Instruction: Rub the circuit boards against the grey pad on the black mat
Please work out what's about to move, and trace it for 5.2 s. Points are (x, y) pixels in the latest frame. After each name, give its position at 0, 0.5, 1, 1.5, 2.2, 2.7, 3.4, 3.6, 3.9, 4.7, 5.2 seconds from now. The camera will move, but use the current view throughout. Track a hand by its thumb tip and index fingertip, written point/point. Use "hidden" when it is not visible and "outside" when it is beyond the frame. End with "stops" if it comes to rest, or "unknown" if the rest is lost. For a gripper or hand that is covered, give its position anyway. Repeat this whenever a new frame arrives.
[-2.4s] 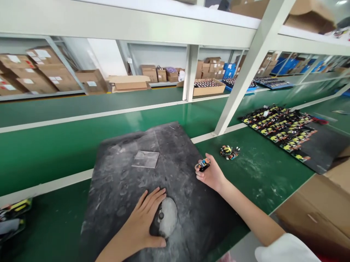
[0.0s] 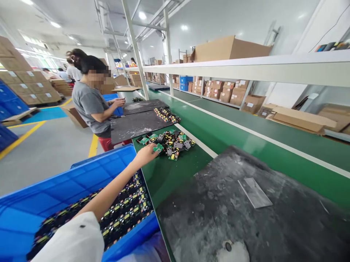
green circuit board with yellow transformer: (158, 148) (158, 147) (190, 158) (244, 221) (236, 227) (245, 239) (245, 236) (245, 229) (247, 232) outside outside
left hand: (160, 152)/(158, 148) (161, 148)/(158, 143) (186, 149)/(204, 159) (247, 230)/(251, 235) (240, 211)/(242, 242) (245, 231)/(245, 250) (243, 249)/(244, 239) (241, 241)/(244, 229) (240, 240)/(251, 217) (218, 257)/(248, 235) (218, 260)/(247, 235)

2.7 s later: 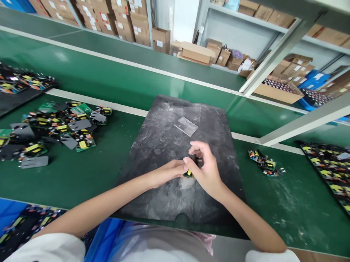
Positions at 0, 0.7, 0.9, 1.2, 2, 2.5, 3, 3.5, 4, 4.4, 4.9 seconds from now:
green circuit board with yellow transformer: (191, 167) (190, 165) (189, 160) (191, 160) (195, 174) (188, 187) (187, 187) (188, 184) (192, 179) (189, 185) (190, 184)
left hand: (191, 166)/(193, 174) (192, 176)/(191, 168) (190, 171)/(189, 162) (189, 171)/(190, 151) (181, 192)/(192, 162) stops
right hand: (189, 157)/(193, 143) (184, 163)/(187, 162) (184, 164)/(184, 153) (184, 164)/(185, 155) (189, 178)/(191, 174) (186, 179)/(189, 178) stops

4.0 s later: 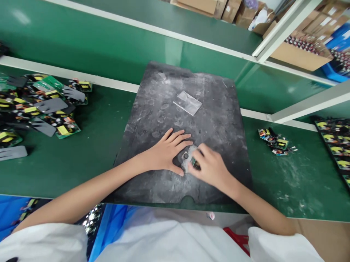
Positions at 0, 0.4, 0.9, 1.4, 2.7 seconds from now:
green circuit board with yellow transformer: (195, 163) (192, 170) (193, 169) (192, 170) (200, 155)

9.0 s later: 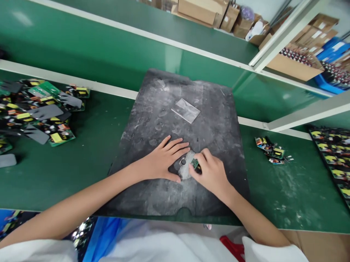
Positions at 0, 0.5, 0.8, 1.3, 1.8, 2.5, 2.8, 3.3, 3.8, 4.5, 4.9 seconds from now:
green circuit board with yellow transformer: (196, 166) (188, 183) (188, 180) (190, 177) (193, 171) (189, 177) (191, 173) stops
right hand: (189, 168)/(193, 166) (184, 175)/(189, 174) (184, 175)/(189, 174) (185, 173)/(189, 172) (187, 171)/(191, 169) (183, 176)/(187, 173) (186, 171)/(191, 169) (185, 175)/(189, 172) stops

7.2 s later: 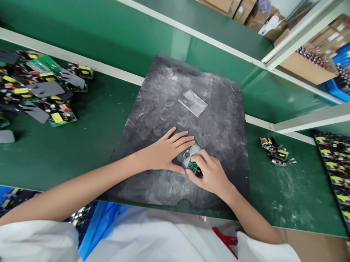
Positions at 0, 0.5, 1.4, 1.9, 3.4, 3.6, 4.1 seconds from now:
green circuit board with yellow transformer: (195, 169) (195, 168) (195, 169) (195, 169) (200, 163) (193, 173) (203, 158)
right hand: (188, 169)/(192, 165) (188, 169)/(192, 165) (188, 170)/(192, 165) (188, 169)/(192, 165) (192, 165)/(195, 162) (191, 168)/(194, 166) (194, 162)/(198, 161)

